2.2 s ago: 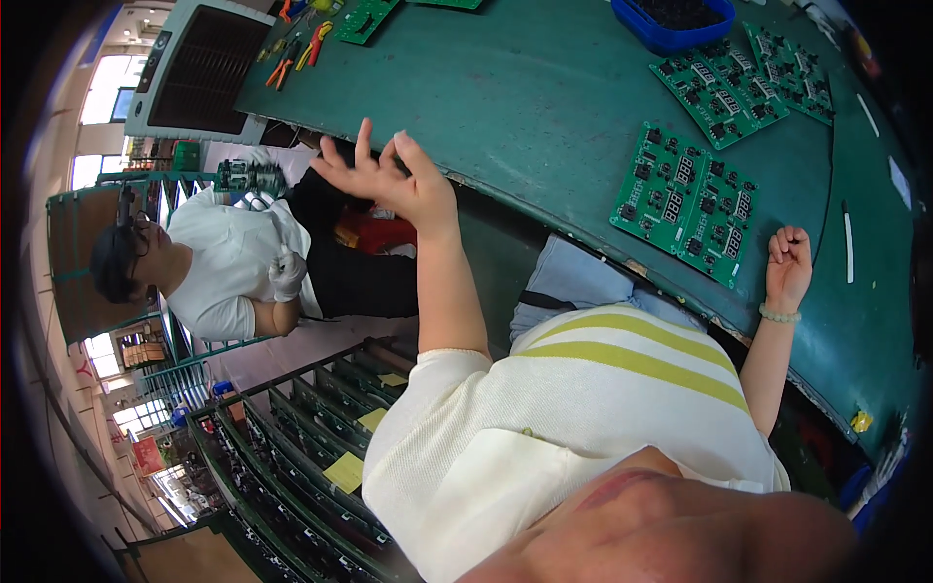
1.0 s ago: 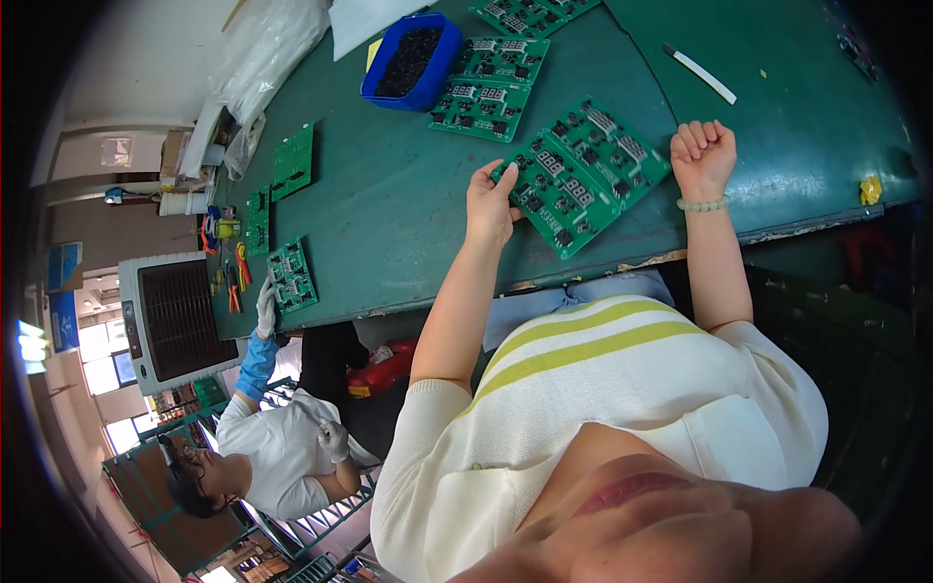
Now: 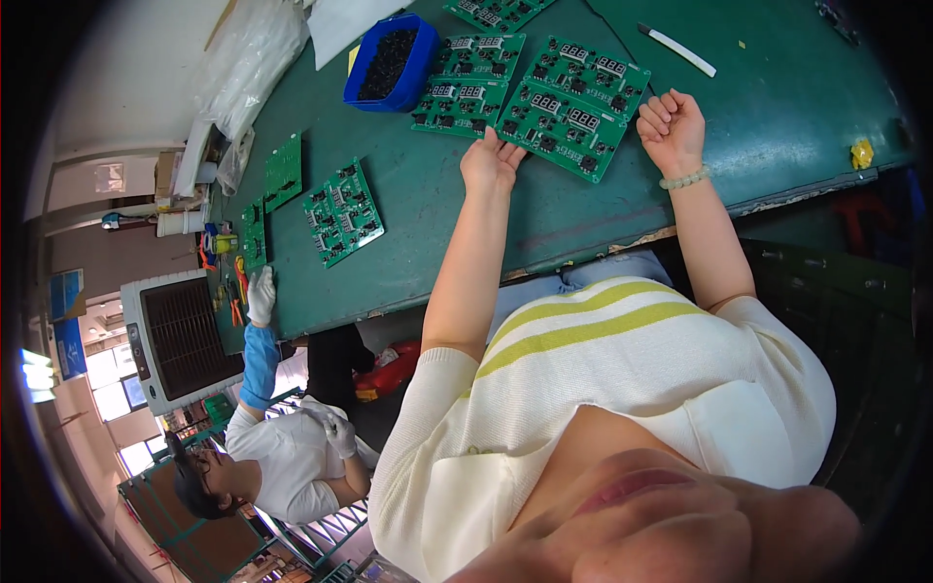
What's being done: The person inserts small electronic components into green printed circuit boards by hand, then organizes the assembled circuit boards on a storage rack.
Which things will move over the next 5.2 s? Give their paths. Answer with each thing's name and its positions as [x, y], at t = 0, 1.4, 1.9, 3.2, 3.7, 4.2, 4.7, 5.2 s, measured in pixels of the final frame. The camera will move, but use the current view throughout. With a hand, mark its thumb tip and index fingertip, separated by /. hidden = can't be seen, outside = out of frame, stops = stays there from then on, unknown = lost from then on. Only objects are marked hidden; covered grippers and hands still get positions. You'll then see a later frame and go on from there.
green circuit board with digit displays: [573, 108] [501, 188] [317, 450] hidden outside [363, 439] [461, 245] [553, 77]
green circuit board with digit displays: [468, 85] [356, 193] [289, 547] hidden hidden hidden hidden hidden
left hand: [489, 128]/[499, 123] [402, 248]/[415, 246] [340, 545]/[341, 536] outside outside [371, 522]/[366, 507] [405, 314]/[413, 297] [460, 109]/[479, 110]
right hand: [674, 90]/[678, 111] [632, 76]/[650, 98] [485, 142]/[514, 148] [475, 183]/[505, 184] [485, 173]/[511, 174] [477, 243]/[466, 254] [508, 224]/[527, 240] [617, 57]/[620, 70]

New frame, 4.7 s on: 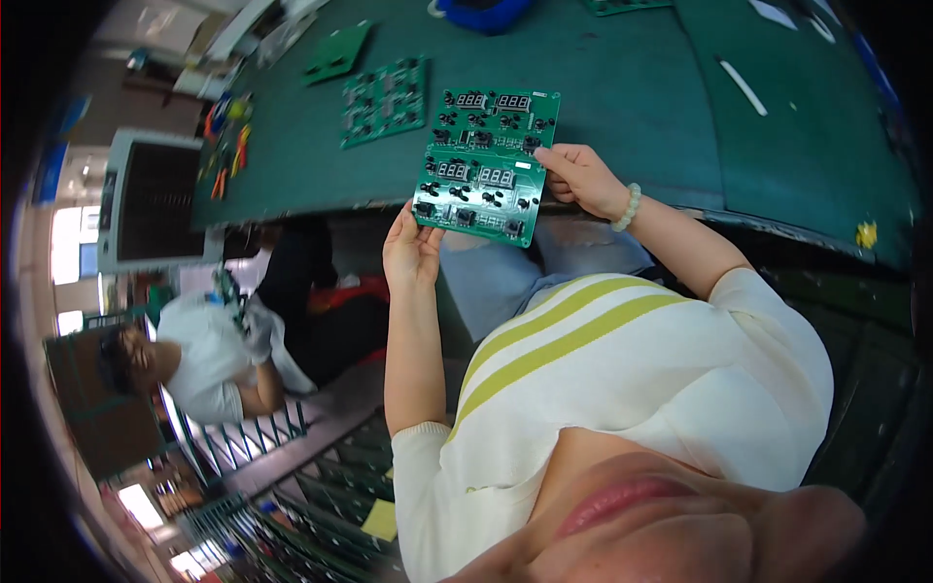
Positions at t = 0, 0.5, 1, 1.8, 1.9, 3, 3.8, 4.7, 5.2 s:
green circuit board with digit displays: [485, 163] [622, 60] [674, 39] [651, 57] [644, 57] [184, 491] [298, 573] hidden hidden
green circuit board with digit displays: [630, 6] [630, 6] outside [422, 59] [404, 77] outside outside outside [263, 581]
left hand: [403, 210]/[417, 198] [530, 54]/[543, 64] [585, 5]/[574, 6] [391, 140]/[395, 130] [381, 161]/[385, 150] outside outside outside outside
right hand: [545, 149]/[557, 171] [682, 65]/[681, 76] [722, 70]/[722, 85] [708, 67]/[697, 70] [707, 67]/[696, 70] [147, 463]/[151, 461] outside/[274, 571] outside [220, 541]/[226, 545]

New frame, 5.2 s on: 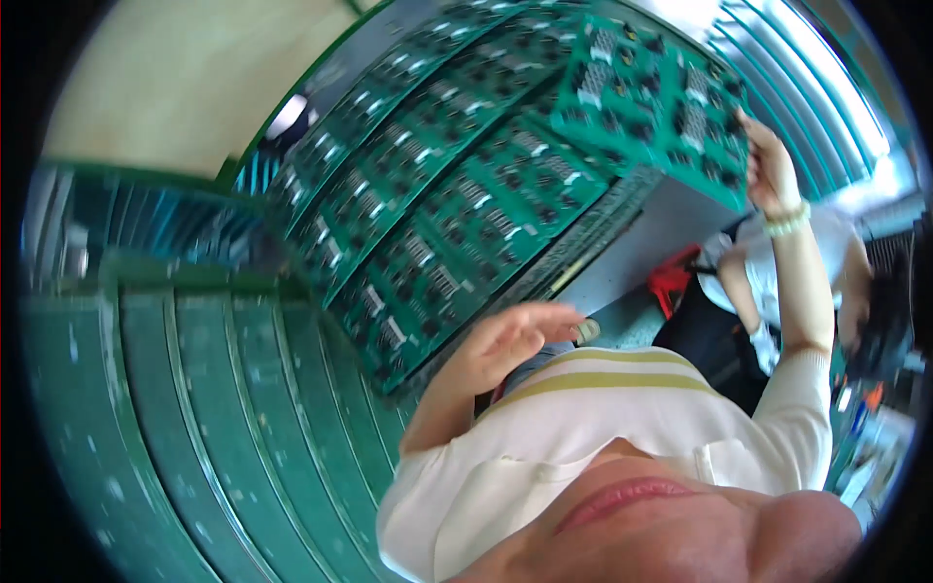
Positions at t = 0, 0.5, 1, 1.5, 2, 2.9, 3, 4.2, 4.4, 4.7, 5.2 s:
green circuit board with digit displays: [656, 109] [666, 46] [678, 54] hidden hidden hidden hidden hidden hidden hidden hidden
green circuit board with digit displays: hidden hidden hidden [693, 527] [693, 527] [624, 557] [625, 559] [598, 557] [586, 561] [581, 571] [581, 571]
left hand: [539, 335]/[569, 305] [575, 324]/[583, 318] [563, 341]/[559, 331] [560, 357]/[558, 347] [574, 378]/[583, 372] [568, 444]/[579, 452] [568, 452]/[578, 460] [594, 540]/[612, 543] [589, 548]/[598, 554] [586, 545]/[587, 550] [609, 548]/[608, 552]
right hand: [747, 121]/[736, 115] [726, 56]/[729, 72] [716, 231]/[710, 236] [568, 473]/[564, 479] [583, 500]/[575, 502] [609, 554]/[611, 549] [609, 554]/[612, 549] [578, 568]/[586, 563] [576, 561]/[581, 555] [584, 549]/[581, 544] [571, 575]/[573, 571]

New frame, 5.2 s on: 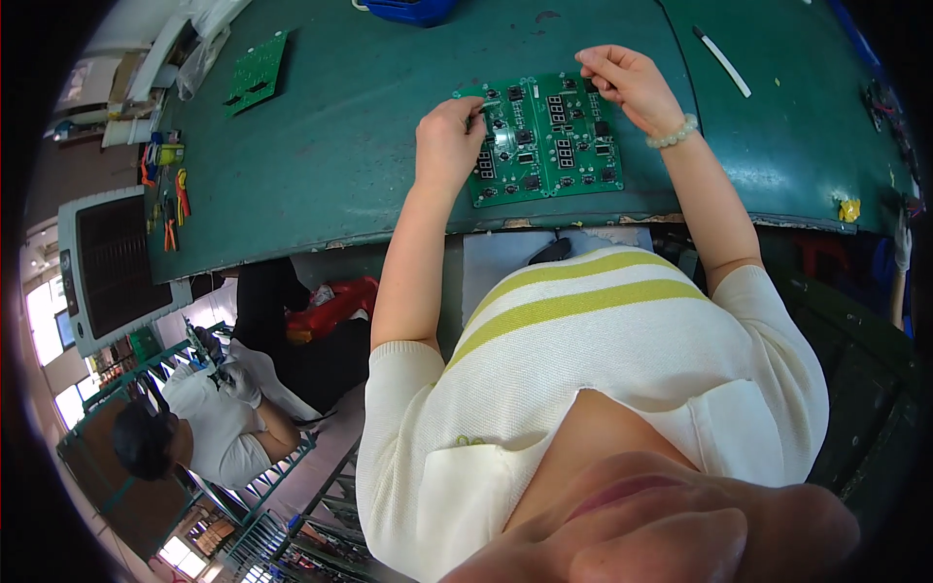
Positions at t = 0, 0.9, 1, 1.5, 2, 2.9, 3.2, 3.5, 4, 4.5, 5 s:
left hand: [479, 119]/[485, 104] [496, 119]/[492, 118] [495, 118]/[492, 116] [495, 124]/[496, 111] [549, 122]/[542, 105] [480, 86]/[481, 82] [486, 85]/[490, 81] [485, 84]/[491, 81] [549, 134]/[550, 125] [484, 101]/[486, 92] [501, 112]/[501, 109]
right hand: [586, 62]/[579, 65] [561, 81]/[583, 73] [558, 79]/[580, 72] [564, 63]/[571, 62] [548, 97]/[539, 116] [582, 104]/[586, 102] [587, 104]/[589, 102] [587, 104]/[588, 103] [560, 131]/[541, 119] [607, 94]/[585, 91] [586, 98]/[586, 94]

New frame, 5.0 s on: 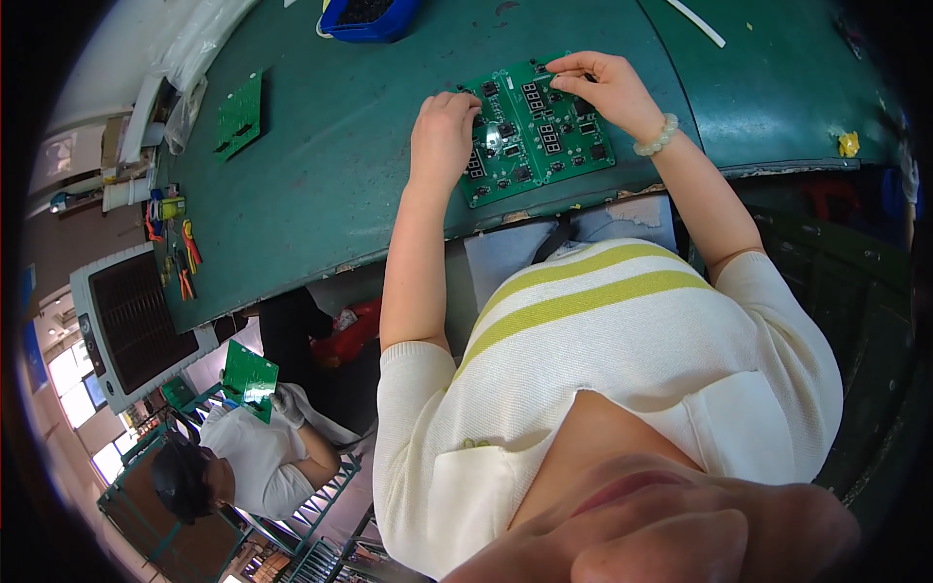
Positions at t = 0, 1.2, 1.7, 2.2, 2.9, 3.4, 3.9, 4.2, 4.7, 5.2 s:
left hand: [478, 111]/[478, 108] [476, 111]/[478, 103] [562, 124]/[560, 107] [494, 116]/[486, 112] [485, 144]/[486, 140] [462, 159]/[457, 151] [453, 159]/[457, 153] [456, 160]/[458, 154] [455, 160]/[456, 153] [535, 162]/[533, 148]
right hand: [558, 81]/[557, 77] [550, 74]/[538, 69] [556, 106]/[540, 105] [555, 76]/[534, 66] [582, 90]/[566, 76] [594, 122]/[590, 113] [578, 117]/[574, 113] [578, 117]/[572, 111] [577, 115]/[564, 105] [548, 145]/[530, 137]

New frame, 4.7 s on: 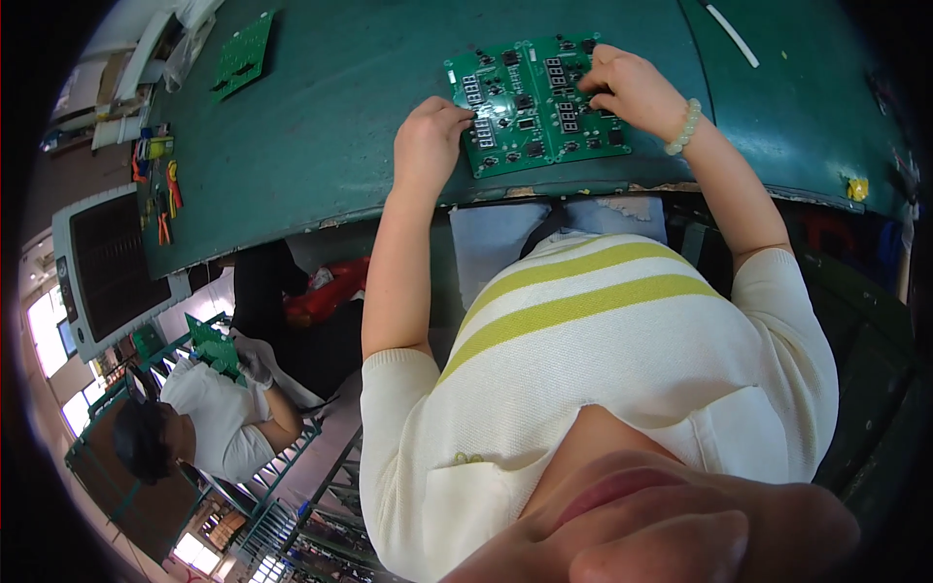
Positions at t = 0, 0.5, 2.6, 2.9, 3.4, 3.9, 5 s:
handful of small black components: hidden hidden hidden hidden [433, 33] [390, 94] [436, 121]
left hand: [465, 122]/[467, 115] [553, 135]/[554, 120] [413, 71]/[417, 64] [381, 22]/[394, 7] [409, 26]/[408, 27] [376, 82]/[378, 83] [432, 92]/[441, 95]
right hand: [599, 98]/[588, 86] [570, 121]/[551, 110] outside outside outside/[387, 19] outside [565, 93]/[567, 87]

